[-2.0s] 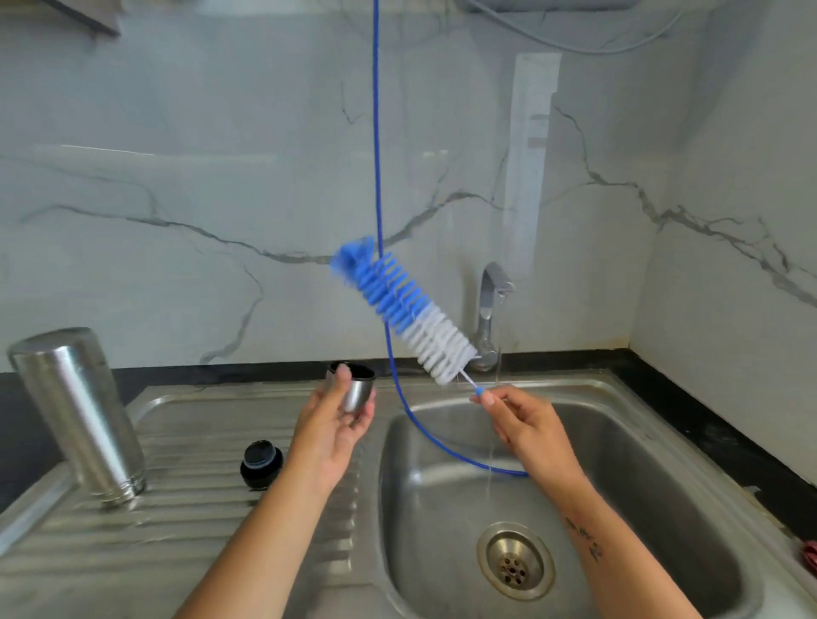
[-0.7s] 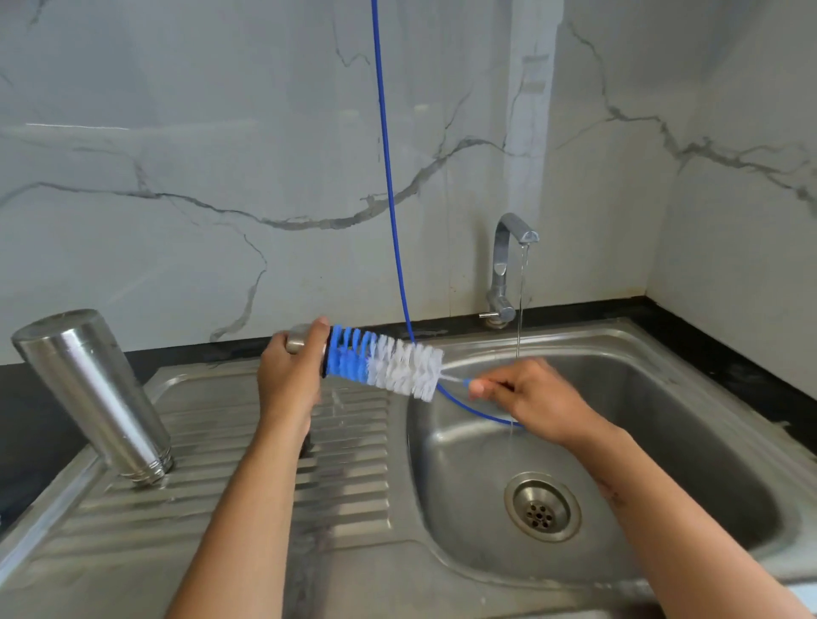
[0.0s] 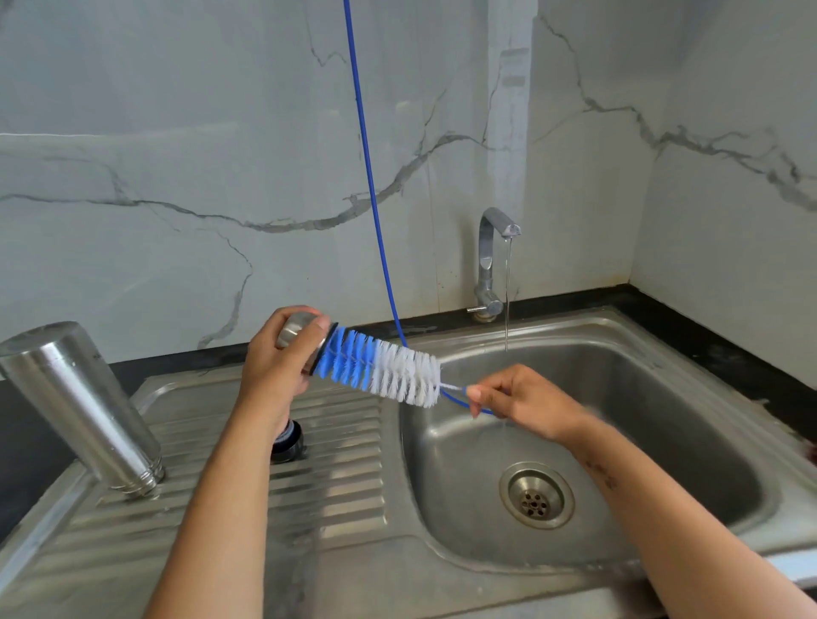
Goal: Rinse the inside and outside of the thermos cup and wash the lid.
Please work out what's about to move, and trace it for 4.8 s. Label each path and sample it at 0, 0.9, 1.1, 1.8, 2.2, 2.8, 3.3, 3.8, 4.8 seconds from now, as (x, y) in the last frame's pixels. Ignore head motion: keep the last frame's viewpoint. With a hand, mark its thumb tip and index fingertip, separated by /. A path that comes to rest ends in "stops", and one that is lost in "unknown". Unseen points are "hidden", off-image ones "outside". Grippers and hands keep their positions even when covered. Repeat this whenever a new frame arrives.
steel thermos cup: (304, 340) (300, 338) (297, 337) (308, 337) (299, 339) (328, 347) (306, 341) (345, 349) (330, 345)
blue and white bottle brush: (378, 366) (372, 372) (372, 359) (387, 367) (413, 313) (350, 314) (348, 328) (348, 297) (346, 310)
left hand: (325, 320)/(318, 329) (318, 318)/(312, 315) (309, 312)/(305, 342) (318, 310)/(315, 318) (314, 319)/(300, 328) (334, 317)/(341, 317) (326, 315)/(329, 311) (365, 324)/(367, 318) (346, 323)/(349, 315)
right hand: (466, 386)/(476, 415) (457, 391)/(475, 426) (460, 380)/(489, 405) (473, 390)/(490, 431) (484, 370)/(489, 393) (419, 389)/(419, 417) (420, 389)/(422, 401) (421, 376)/(410, 388) (429, 377)/(408, 372)

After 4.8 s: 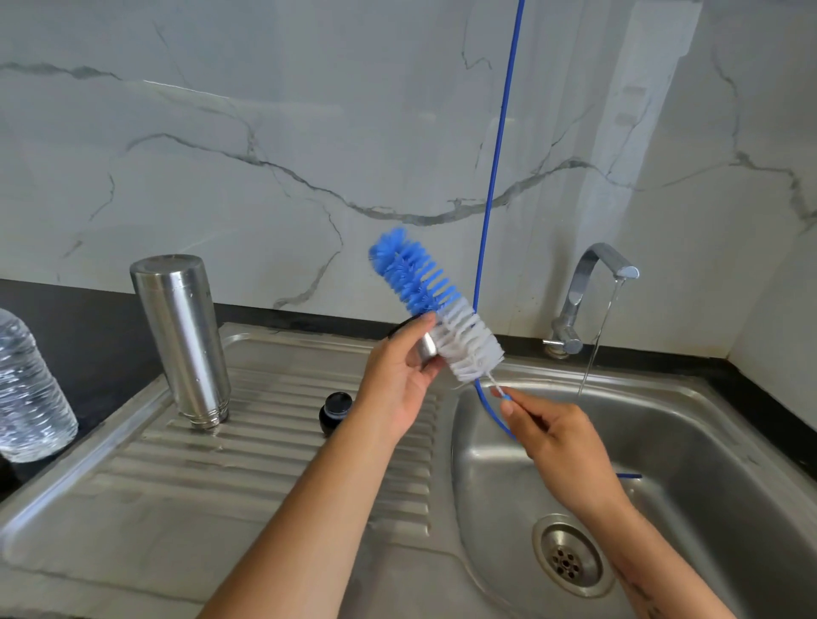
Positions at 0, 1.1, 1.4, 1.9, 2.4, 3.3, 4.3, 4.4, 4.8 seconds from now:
steel thermos cup: (416, 340) (425, 335) (419, 338) (423, 341) (427, 345) (404, 334) (419, 341) (406, 345) (385, 337)
blue and white bottle brush: (440, 310) (472, 287) (445, 300) (444, 303) (456, 302) (431, 312) (478, 292) (485, 291) (495, 285)
left hand: (438, 323)/(441, 315) (444, 322)/(442, 315) (442, 319)/(445, 312) (450, 325)/(448, 316) (448, 333)/(446, 326) (423, 319)/(421, 308) (450, 329)/(431, 327) (450, 347)/(424, 340) (414, 364)/(375, 326)
right hand: (507, 399)/(488, 389) (520, 388)/(506, 399) (503, 398)/(484, 389) (504, 392)/(483, 391) (518, 397)/(500, 409) (495, 410)/(471, 405) (535, 388)/(515, 389) stops

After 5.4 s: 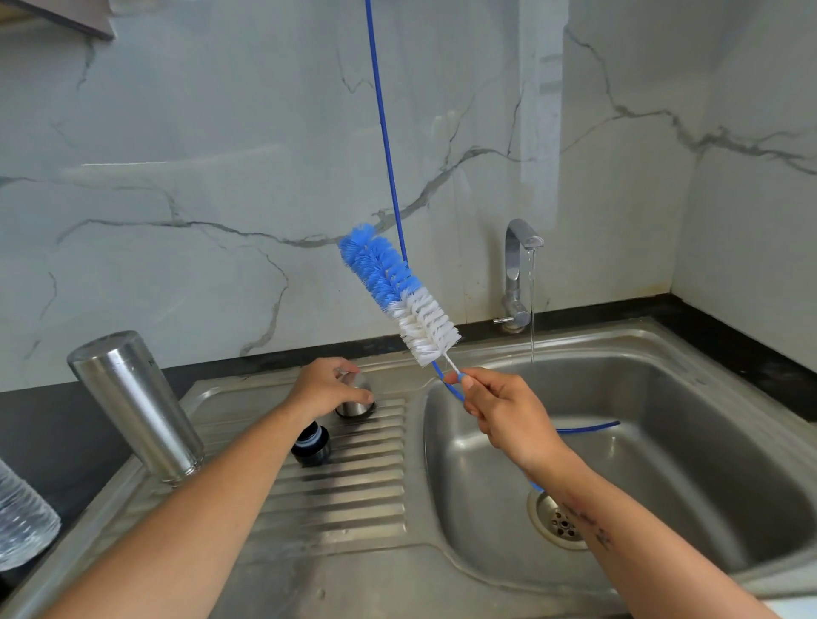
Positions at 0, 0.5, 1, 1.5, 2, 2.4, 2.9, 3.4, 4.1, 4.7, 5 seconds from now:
black thermos stopper lid: (310, 443) (310, 443) (317, 437) (509, 357) (528, 342) (525, 339) (421, 369) (381, 380) (371, 369) (344, 373) (351, 370)
blue and white bottle brush: (403, 299) (406, 301) (447, 260) (564, 230) (577, 223) (570, 224) (439, 269) (379, 340) (372, 327) (370, 357) (376, 354)
left hand: (373, 403)/(360, 376) (367, 398)/(341, 366) (325, 462)/(317, 432) (528, 352)/(510, 350) (536, 320)/(537, 337) (541, 320)/(536, 330) (416, 346)/(423, 353) (386, 358)/(394, 353) (365, 349)/(377, 345) (357, 348)/(364, 340) (353, 345)/(364, 334)
right hand: (468, 377)/(449, 382) (469, 377)/(451, 383) (497, 353)/(475, 357) (576, 334)/(550, 329) (586, 329)/(560, 321) (582, 330)/(556, 324) (493, 359)/(481, 375) (451, 397)/(450, 405) (454, 386)/(453, 402) (447, 403)/(451, 415) (455, 405)/(454, 420)

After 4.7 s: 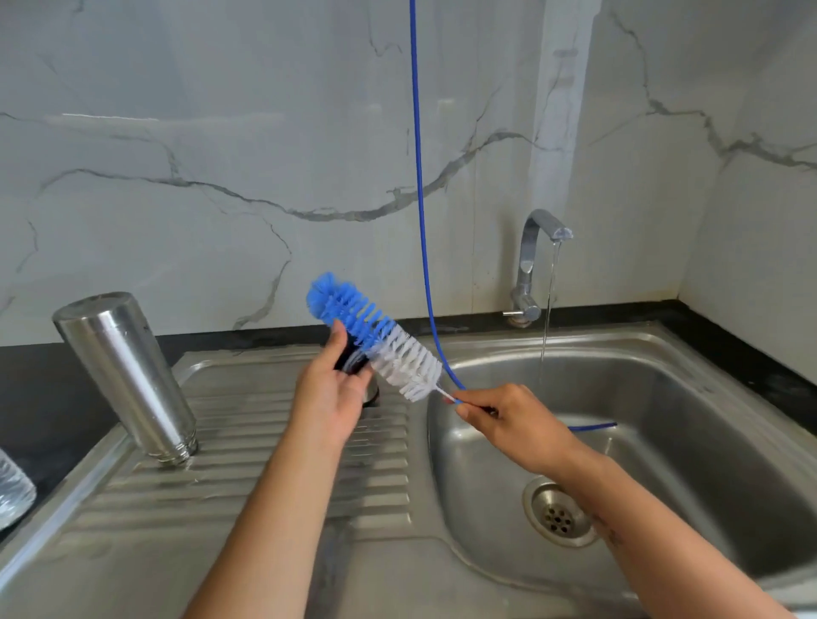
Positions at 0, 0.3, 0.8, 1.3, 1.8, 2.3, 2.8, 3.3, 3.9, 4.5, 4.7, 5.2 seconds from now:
black thermos stopper lid: (352, 355) (360, 353) (375, 358) (378, 362) (378, 359) (400, 366) (371, 356) (378, 348) (374, 358) (362, 350) (390, 357) (376, 352)
blue and white bottle brush: (380, 341) (388, 337) (410, 315) (380, 326) (381, 314) (388, 321) (378, 319) (422, 296) (384, 323) (383, 324) (396, 301) (404, 311)
left hand: (369, 330)/(376, 322) (366, 326)/(376, 316) (372, 335)/(382, 336) (385, 336)/(398, 330) (380, 327)/(390, 321) (428, 362)/(427, 351) (390, 333)/(397, 323) (390, 336)/(387, 332) (392, 347)/(390, 339) (377, 337)/(372, 327) (415, 345)/(401, 337) (389, 337)/(381, 335)
right hand: (459, 394)/(461, 407) (468, 396)/(465, 412) (480, 381)/(471, 384) (456, 389)/(442, 406) (462, 379)/(443, 384) (463, 384)/(461, 393) (458, 391)/(440, 395) (489, 372)/(474, 386) (462, 387)/(443, 389) (463, 393)/(442, 391) (466, 376)/(445, 371) (478, 383)/(458, 381)

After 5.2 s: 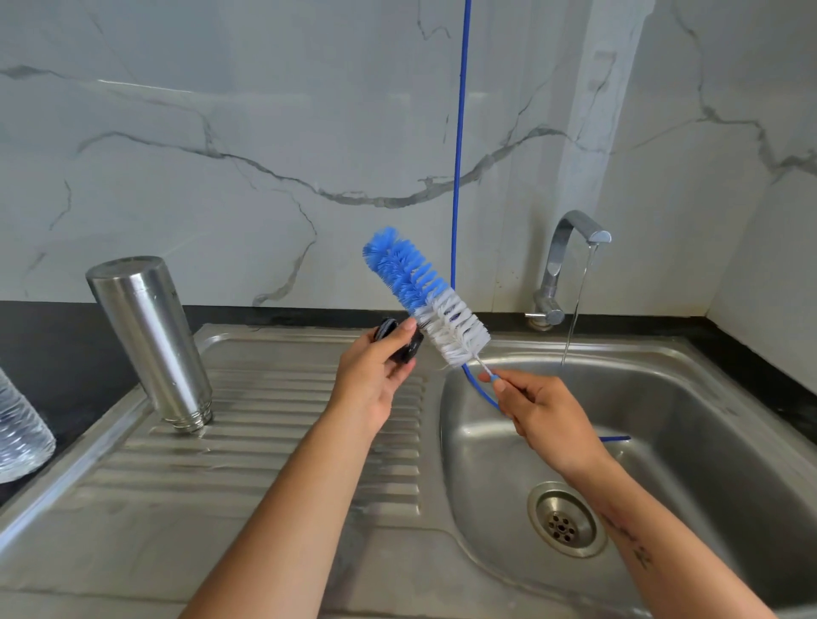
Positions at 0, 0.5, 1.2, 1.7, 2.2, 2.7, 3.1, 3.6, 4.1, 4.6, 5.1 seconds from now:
black thermos stopper lid: (398, 340) (376, 342) (372, 342) (379, 335) (468, 375) (567, 350) (567, 347) (577, 348) (554, 376) (541, 363) (539, 354)
blue and white bottle brush: (430, 301) (403, 323) (402, 323) (406, 314) (625, 202) (713, 207) (718, 204) (709, 202) (687, 208) (662, 212) (651, 217)
left hand: (413, 326)/(405, 323) (392, 321)/(392, 320) (397, 320)/(397, 315) (394, 313)/(393, 308) (481, 352)/(485, 368) (561, 330)/(574, 342) (561, 335)/(569, 340) (596, 331)/(582, 337) (575, 388)/(566, 372) (564, 383)/(548, 341) (563, 376)/(542, 335)
right hand: (499, 380)/(479, 377) (476, 394)/(456, 394) (474, 391)/(457, 395) (482, 388)/(462, 389) (615, 330)/(592, 324) (659, 327)/(633, 317) (660, 324)/(633, 314) (657, 324)/(629, 313) (647, 324)/(621, 315) (636, 327)/(608, 321) (630, 327)/(603, 323)

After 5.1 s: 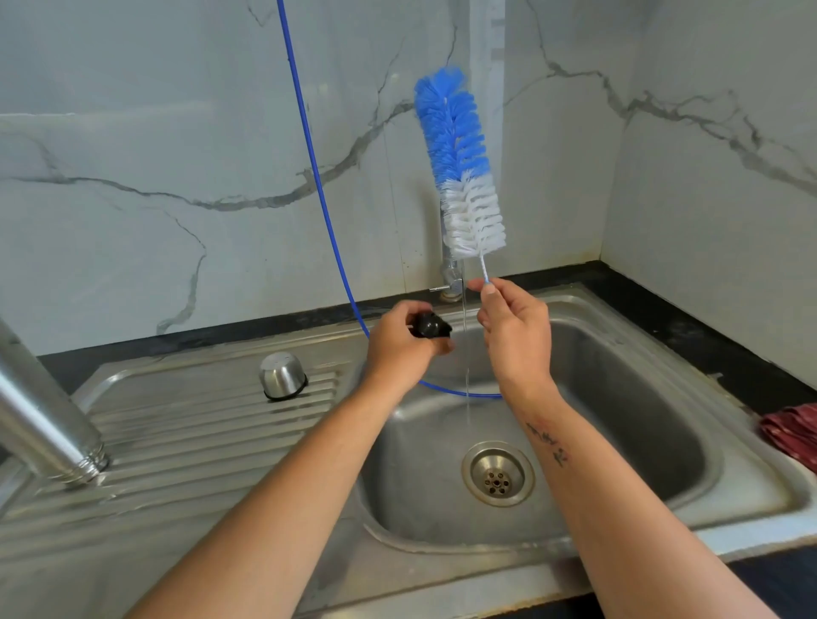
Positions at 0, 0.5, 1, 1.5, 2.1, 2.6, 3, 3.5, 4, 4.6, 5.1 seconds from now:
black thermos stopper lid: (429, 327) (415, 319) (283, 373) (228, 392) (210, 393) (200, 392) (193, 390) (196, 384) (196, 384) hidden hidden
blue and white bottle brush: (465, 177) (450, 181) (385, 208) (373, 206) (199, 302) (159, 325) (190, 327) (168, 328) stops
left hand: (453, 343)/(430, 307) (445, 360)/(426, 325) (318, 386)/(290, 365) (250, 411)/(237, 397) (245, 400)/(219, 397) (235, 396)/(219, 396) (242, 397)/(214, 396) (233, 382)/(198, 375) (229, 360)/(208, 350) (235, 359)/(220, 348) (243, 362)/(226, 349)
right hand: (493, 285)/(470, 286) (486, 289)/(463, 291) (447, 309)/(427, 312) (440, 312)/(420, 315) (323, 350)/(324, 355) (246, 316)/(256, 317) (275, 316)/(287, 311) (238, 291)/(248, 285) (387, 288)/(384, 307) (441, 289)/(451, 272) (441, 272)/(456, 272)

